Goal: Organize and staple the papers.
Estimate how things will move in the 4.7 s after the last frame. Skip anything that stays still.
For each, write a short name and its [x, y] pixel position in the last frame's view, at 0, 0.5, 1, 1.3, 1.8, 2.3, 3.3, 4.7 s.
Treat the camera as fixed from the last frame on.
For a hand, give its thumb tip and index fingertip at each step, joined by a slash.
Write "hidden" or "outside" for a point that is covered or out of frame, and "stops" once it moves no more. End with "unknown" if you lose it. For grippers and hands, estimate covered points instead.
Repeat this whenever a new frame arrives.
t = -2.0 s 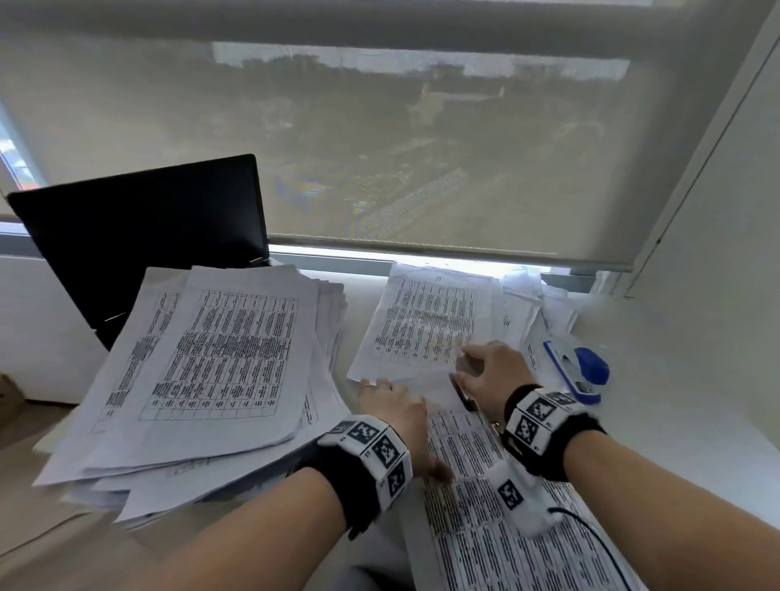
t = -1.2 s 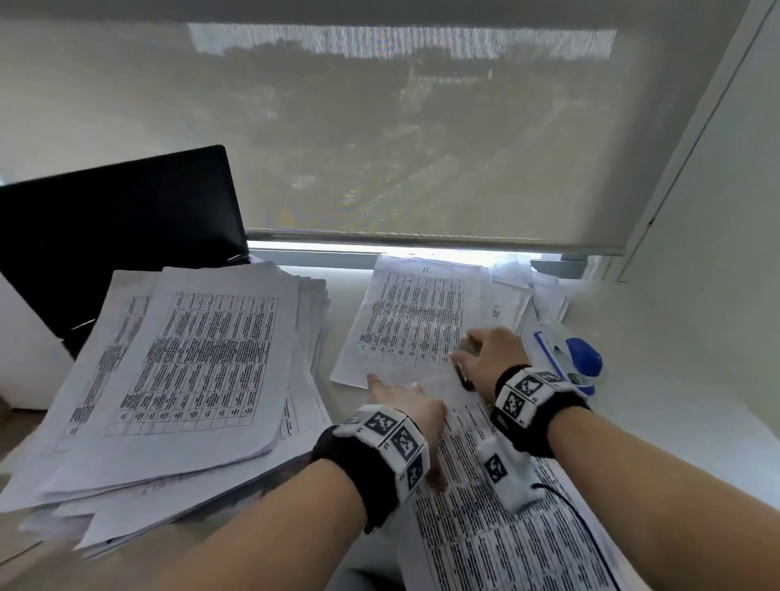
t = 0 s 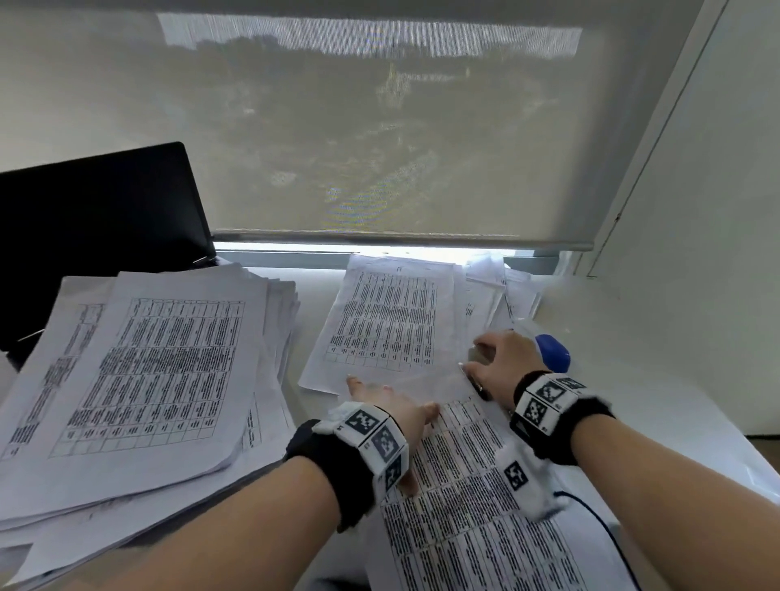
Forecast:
blue and white stapler: [548, 350] [548, 350] [548, 350] [548, 350] [548, 350] [548, 350] [548, 350] [499, 405]
grey-beige metal stapler: [479, 372] [474, 378] [469, 365] [537, 459] outside hidden hidden [596, 364]
set of printed table sheets: [469, 500] [466, 500] [467, 504] [463, 501] [469, 532] [472, 504] [460, 480] [437, 467]
left hand: [416, 493]/[433, 400] [416, 496]/[430, 406] [416, 488]/[434, 401] [406, 501]/[429, 399] [503, 567]/[453, 439] [503, 571]/[459, 446] [431, 475]/[436, 428] [404, 400]/[403, 395]
right hand: [462, 361]/[473, 346] [465, 363]/[468, 356] [455, 336]/[470, 332] [516, 413]/[526, 414] outside outside [551, 325]/[565, 317] [496, 386]/[507, 403]

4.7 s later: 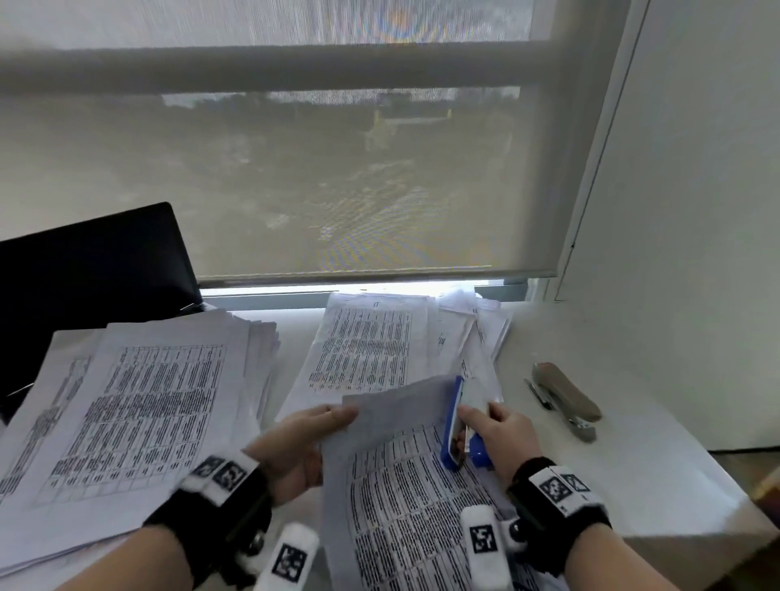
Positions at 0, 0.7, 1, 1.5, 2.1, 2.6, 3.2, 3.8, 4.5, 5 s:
blue and white stapler: [464, 429] [532, 381] [530, 402] [532, 388] [511, 101] [399, 127] [478, 432] [478, 395] [496, 391] [496, 391]
grey-beige metal stapler: [564, 398] [564, 398] [564, 398] [564, 398] [564, 398] [564, 398] [564, 398] [564, 398] [542, 372] [548, 391]
set of printed table sheets: [408, 494] [428, 412] [430, 370] [421, 370] [455, 402] [480, 435] [210, 449] [182, 441] stops
left hand: [366, 428]/[372, 425] [358, 345]/[353, 345] [389, 323]/[364, 285] [352, 321]/[342, 307] [402, 328]/[401, 310] [398, 351]/[404, 329] [160, 362]/[148, 364] [361, 425]/[373, 379] [372, 418]/[370, 415] [369, 411]/[372, 414]
right hand: [462, 411]/[472, 427] [509, 372]/[506, 364] [498, 387]/[519, 370] [510, 373]/[516, 376] outside/[481, 86] [363, 35]/[387, 90] [442, 384]/[461, 398] [474, 368]/[473, 369] [524, 376]/[535, 360] [541, 381]/[552, 372]

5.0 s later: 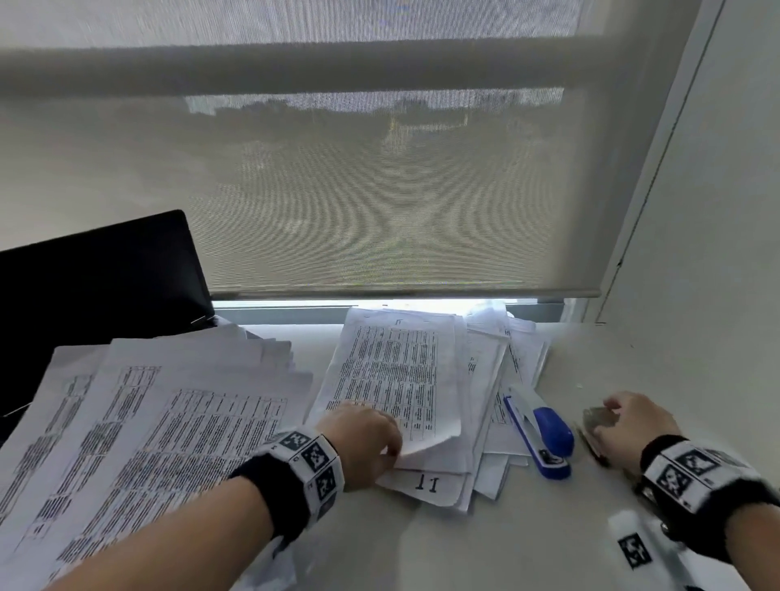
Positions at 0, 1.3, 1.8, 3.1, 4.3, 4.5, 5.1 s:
grey-beige metal stapler: [597, 433] [420, 525] [358, 505] [408, 462] [395, 453] [399, 457] [395, 464]
set of printed sheets marked IT: [390, 378] [432, 590] [418, 567] outside outside stops
left hand: [394, 452]/[397, 454] outside/[337, 509] outside/[317, 514] outside/[334, 575] outside/[350, 568] [363, 590]/[345, 572] [365, 573]/[363, 541]
right hand: [592, 423]/[604, 412] [402, 539]/[397, 472] [338, 503]/[353, 481] [388, 464]/[396, 437] [372, 461]/[395, 449] [371, 458]/[392, 444] [364, 475]/[384, 437]

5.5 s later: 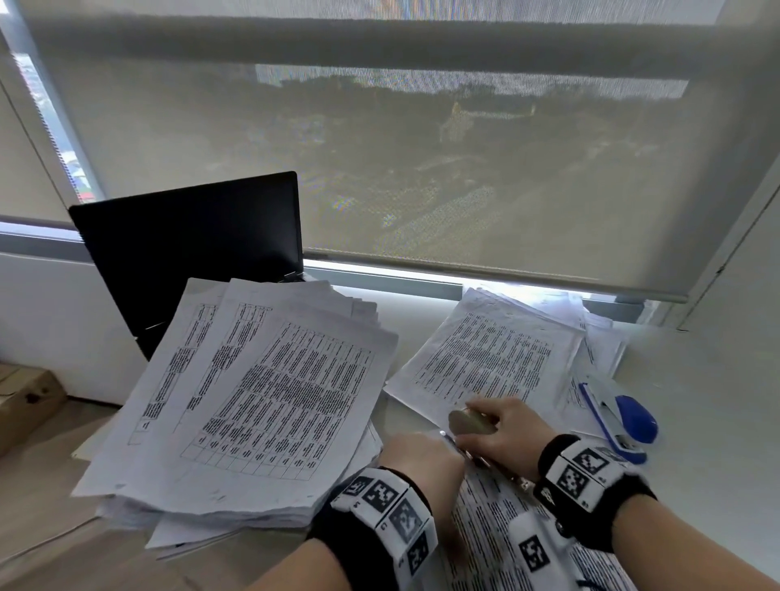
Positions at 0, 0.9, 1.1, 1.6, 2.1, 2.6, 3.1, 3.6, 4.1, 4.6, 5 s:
grey-beige metal stapler: [480, 439] [532, 441] [530, 441] [534, 442] [520, 421] [515, 413] [506, 403] [512, 418] stops
set of printed sheets marked IT: [494, 524] [520, 528] [516, 526] [518, 529] [516, 515] [515, 521] [510, 507] [502, 509] [496, 508] stops
left hand: [453, 516]/[445, 477] [485, 560]/[448, 484] [478, 553]/[446, 483] [474, 532]/[452, 475] [480, 539]/[444, 482] [479, 532]/[453, 487] [494, 528]/[453, 469] [451, 428]/[448, 433] [459, 426]/[455, 423] [467, 404]/[469, 410] [446, 428]/[440, 429]
right hand: [455, 440]/[458, 409] [514, 435]/[528, 430] [518, 435]/[532, 434] [522, 439]/[537, 438] [509, 417]/[520, 418] [503, 411]/[514, 409] [495, 399]/[510, 402] [500, 411]/[513, 407] stops

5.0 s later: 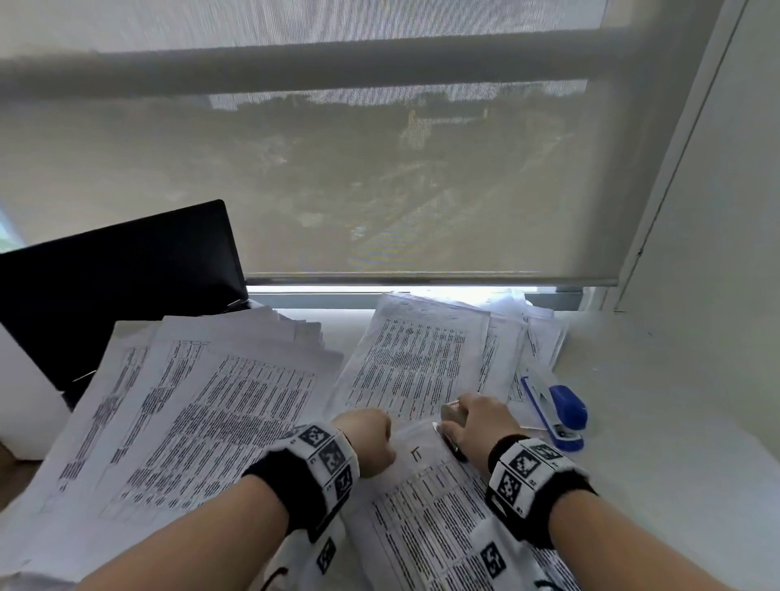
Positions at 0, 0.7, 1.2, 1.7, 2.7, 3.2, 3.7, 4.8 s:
blue and white stapler: [556, 408] [556, 408] [556, 408] [556, 408] [556, 408] [556, 408] [556, 408] [538, 383]
grey-beige metal stapler: [452, 423] [457, 421] [479, 425] outside outside outside outside hidden
set of printed sheets marked IT: [433, 518] [430, 514] [428, 489] outside outside outside outside [443, 486]
left hand: [388, 442]/[384, 444] [376, 445]/[380, 453] [355, 416]/[355, 418] [463, 490]/[462, 508] outside outside [557, 440]/[560, 448] [377, 464]/[345, 420]
right hand: [440, 418]/[456, 413] [443, 415]/[456, 414] [451, 411]/[461, 394] [634, 551]/[635, 550] outside outside [777, 568]/[768, 552] [537, 360]/[535, 375]

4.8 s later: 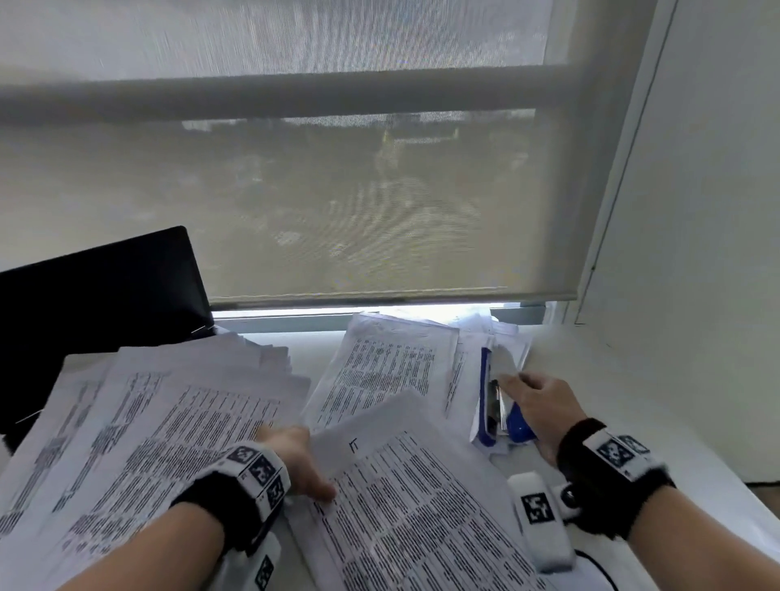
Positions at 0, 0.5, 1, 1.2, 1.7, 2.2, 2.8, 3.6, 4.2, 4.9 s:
blue and white stapler: [500, 400] [486, 476] [536, 353] [530, 419] [526, 427] [531, 416] [418, 163] [384, 244] [605, 400] [571, 393]
set of printed sheets marked IT: [408, 512] [412, 512] [402, 375] [423, 439] [430, 443] [410, 447] [441, 464] [391, 474] [188, 453] [211, 437]
left hand: [343, 493]/[312, 447] [340, 491]/[329, 447] [311, 283]/[283, 260] [344, 331]/[305, 301] [338, 332]/[315, 323] [322, 362]/[314, 342] [368, 374]/[372, 346] [342, 389]/[351, 381] [149, 374]/[129, 353] [378, 442]/[388, 450]
right hand: [498, 377]/[497, 392] [473, 492]/[452, 436] [511, 376]/[507, 324] [505, 452]/[508, 410] [487, 465]/[488, 402] [498, 423]/[515, 376] [363, 132]/[418, 112] [353, 218]/[372, 206] [574, 378]/[603, 385] [566, 377]/[578, 366]

